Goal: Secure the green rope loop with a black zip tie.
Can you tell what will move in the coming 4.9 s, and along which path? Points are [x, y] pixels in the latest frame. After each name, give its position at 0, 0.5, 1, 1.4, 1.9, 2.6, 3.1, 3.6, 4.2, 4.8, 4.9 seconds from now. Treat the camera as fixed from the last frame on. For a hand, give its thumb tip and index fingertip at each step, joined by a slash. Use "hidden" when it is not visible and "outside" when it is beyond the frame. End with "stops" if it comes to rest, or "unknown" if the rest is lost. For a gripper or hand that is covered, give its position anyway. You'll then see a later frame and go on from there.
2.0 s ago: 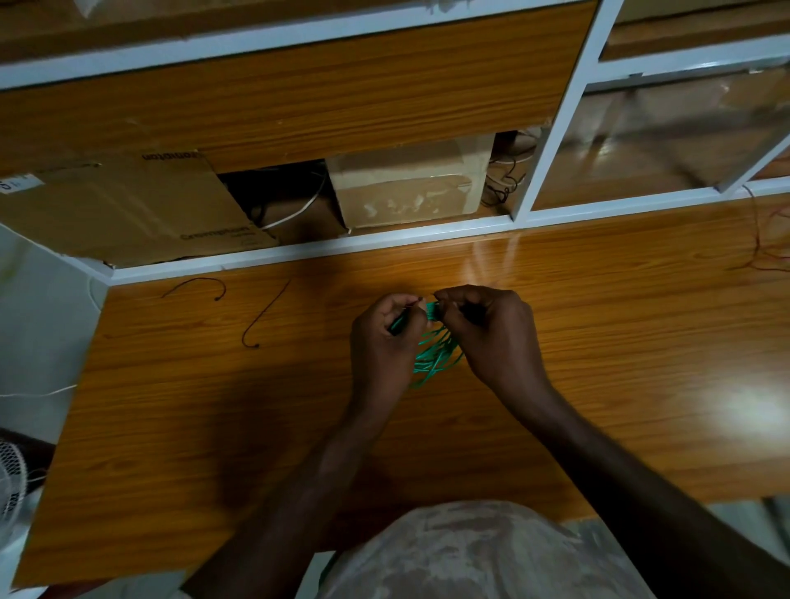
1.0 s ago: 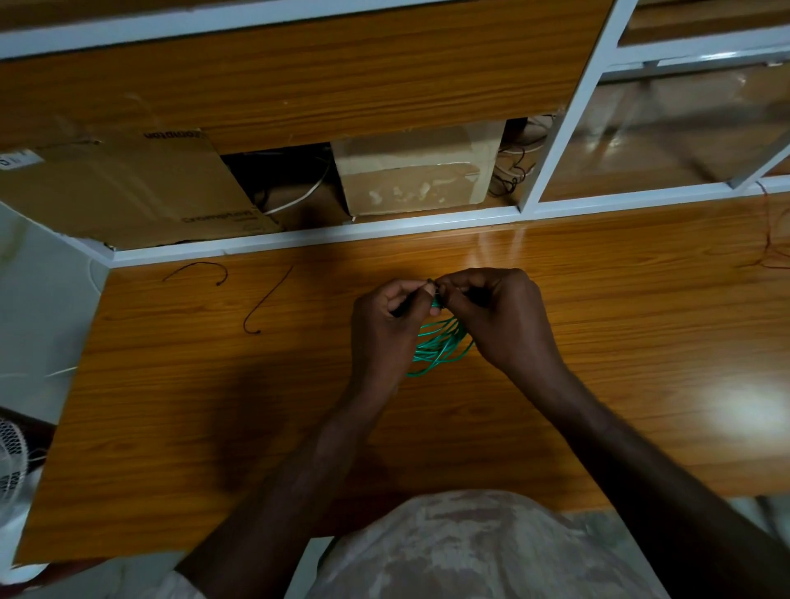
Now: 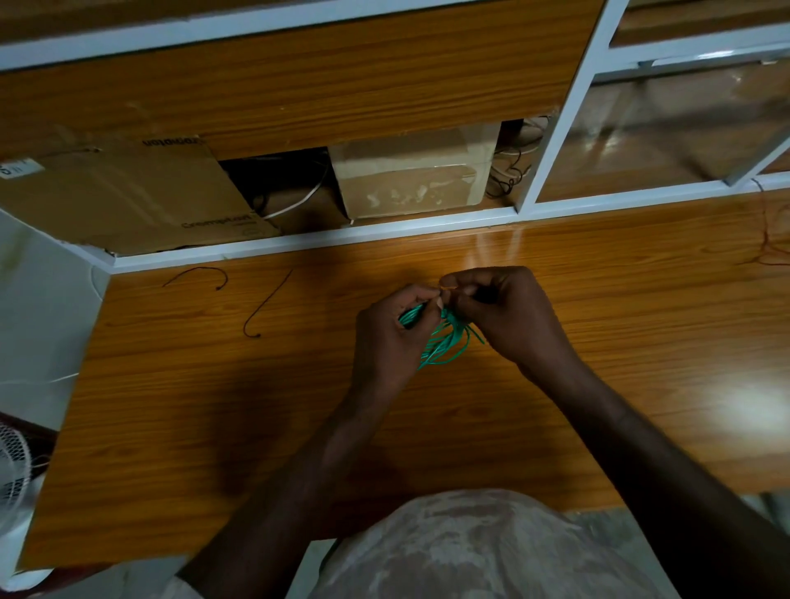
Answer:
green rope coil: [436, 333] [437, 341] [413, 339] [347, 347] [189, 344] [161, 329] [147, 327] [143, 325] [129, 337] stops
left hand: [434, 303]/[443, 299] [432, 308]/[440, 308] [413, 308]/[412, 314] [330, 320]/[331, 315] [159, 322]/[159, 305] [113, 334]/[118, 329] [110, 319]/[111, 306] [148, 336]/[145, 316] [142, 375]/[146, 359] [154, 392]/[160, 357] [162, 385]/[165, 354]
right hand: [452, 296]/[445, 282] [457, 291]/[449, 291] [421, 267]/[417, 277] [338, 301]/[332, 281] [214, 341]/[218, 351] [173, 320]/[201, 310] [178, 313]/[204, 301] [271, 336]/[283, 336] [250, 364]/[257, 356] [209, 366]/[201, 359] [198, 351]/[190, 349]

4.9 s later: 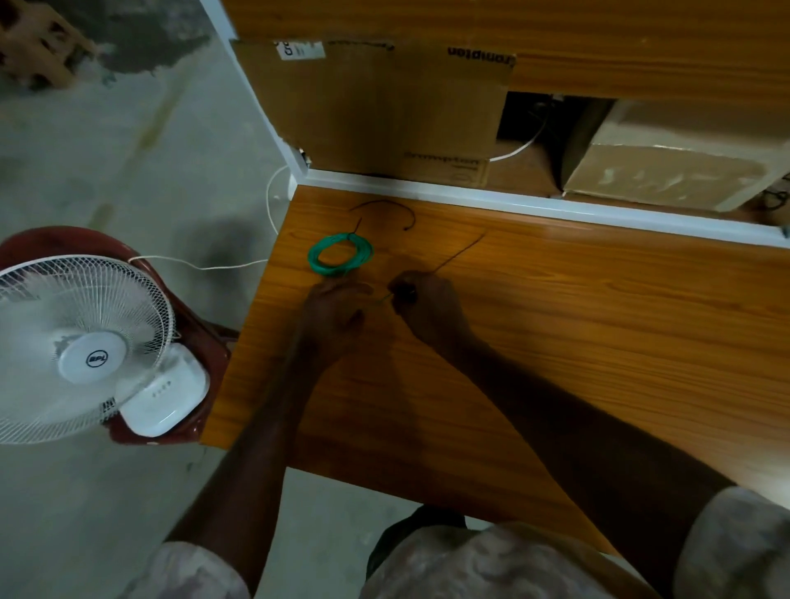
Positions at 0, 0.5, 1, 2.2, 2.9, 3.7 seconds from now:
left hand: [357, 316]/[367, 286] [295, 247]/[298, 238] [301, 227]/[303, 230] [313, 218]/[317, 223] [318, 235]/[320, 230] [305, 229]/[310, 226]
right hand: [405, 295]/[394, 289] [355, 240]/[354, 217] [359, 228]/[353, 231] [353, 237]/[349, 233] [352, 232]/[351, 232] [354, 231]/[350, 230]

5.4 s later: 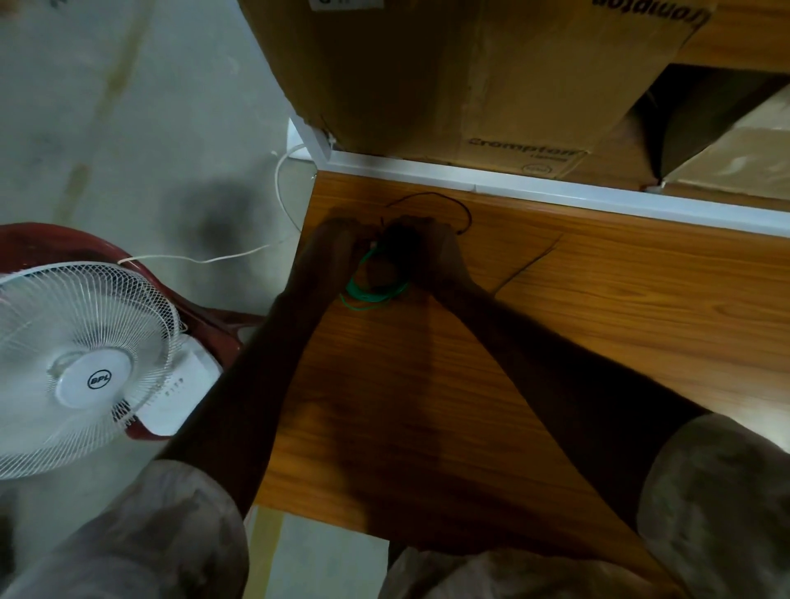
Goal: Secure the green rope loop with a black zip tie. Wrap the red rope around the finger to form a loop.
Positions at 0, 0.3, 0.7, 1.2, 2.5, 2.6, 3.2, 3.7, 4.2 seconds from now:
green rope coil: [375, 273] [381, 276] [384, 276] [385, 271] [407, 287] stops
left hand: [371, 242]/[378, 235] [371, 242]/[376, 239] [375, 262]/[373, 240] [382, 255]/[374, 237] unknown
right hand: [391, 237]/[388, 237] [396, 237]/[394, 240] [415, 229]/[409, 245] [423, 259]/[423, 252] outside outside outside outside outside

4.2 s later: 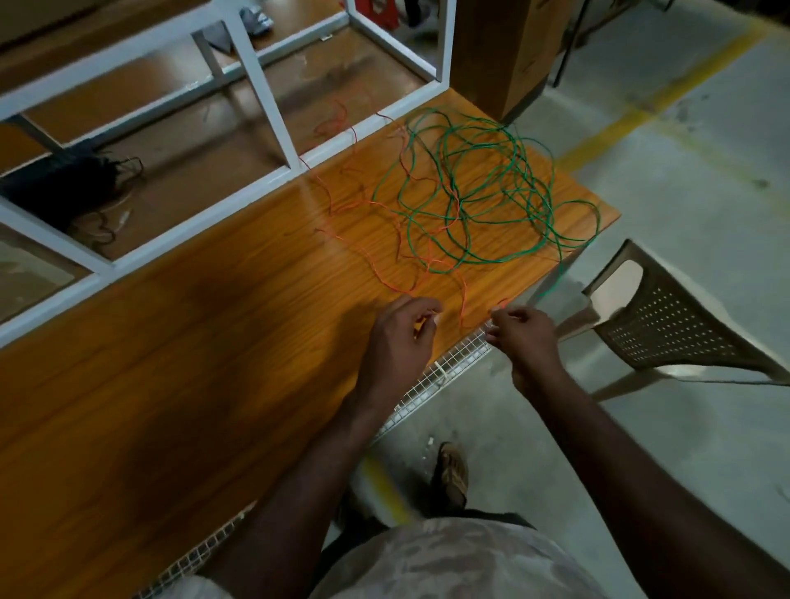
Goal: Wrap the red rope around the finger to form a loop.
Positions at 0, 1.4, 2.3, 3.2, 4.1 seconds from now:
red rope: [401, 235] [242, 297] [224, 335] [114, 375] [47, 379]
left hand: [432, 318]/[442, 310] outside/[10, 507] outside outside outside
right hand: [493, 307]/[495, 315] [16, 471]/outside outside outside/[0, 359] outside

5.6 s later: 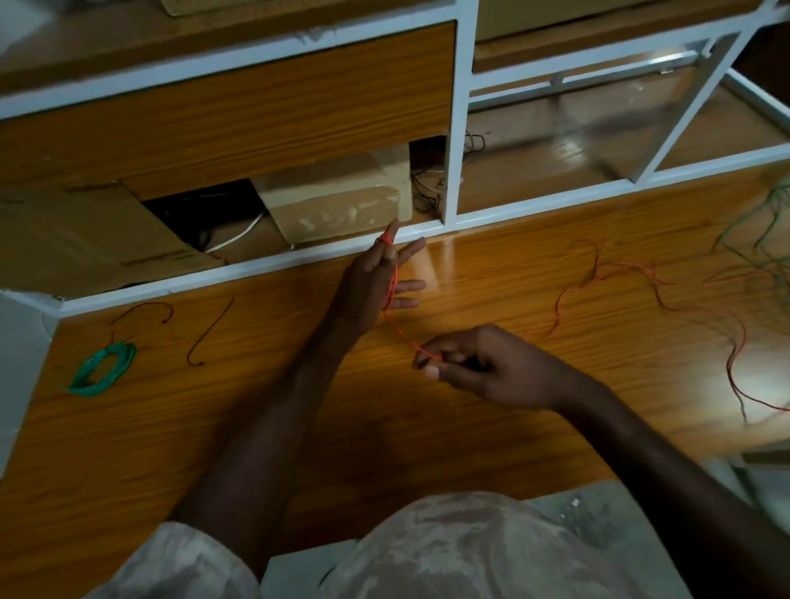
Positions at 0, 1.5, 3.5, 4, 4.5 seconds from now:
red rope: [391, 282] [408, 279] [396, 285] [408, 324] [418, 319]
left hand: [394, 246]/[394, 218] [403, 242]/[410, 218] [394, 251]/[393, 222] [406, 305]/[414, 289] [404, 290]/[450, 271]
right hand: [430, 367]/[418, 368] [425, 358]/[402, 337] [454, 360]/[433, 366] [584, 188]/[575, 215] [498, 275]/[497, 292]

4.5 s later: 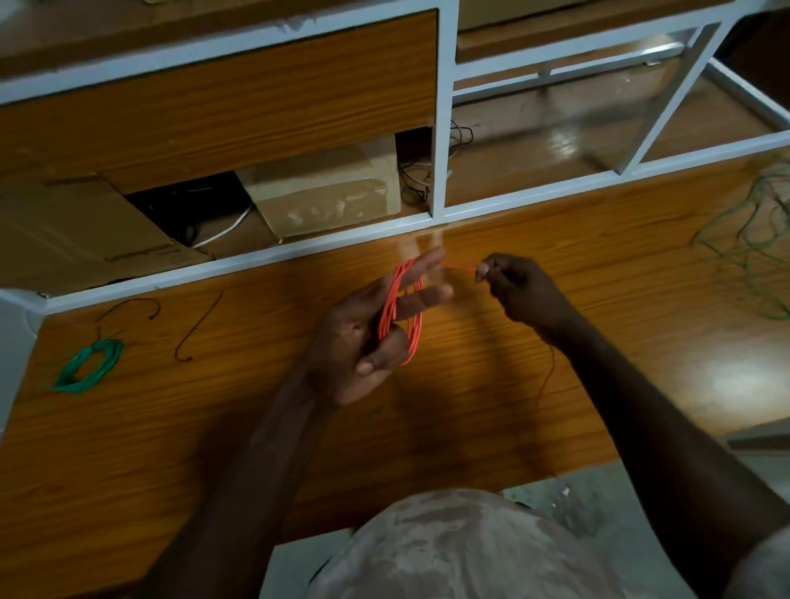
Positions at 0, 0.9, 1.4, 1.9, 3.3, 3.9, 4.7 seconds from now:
red rope: [402, 310] [333, 243] [399, 340] [374, 283] [406, 336] [379, 269] [389, 273]
left hand: [386, 280]/[432, 261] [345, 233]/[328, 199] unknown
right hand: [483, 266]/[482, 283] [444, 340]/[423, 343] [518, 186]/[504, 203] [458, 297]/[459, 311] [484, 224]/[483, 233] [446, 302]/[444, 312] [503, 288]/[488, 300]

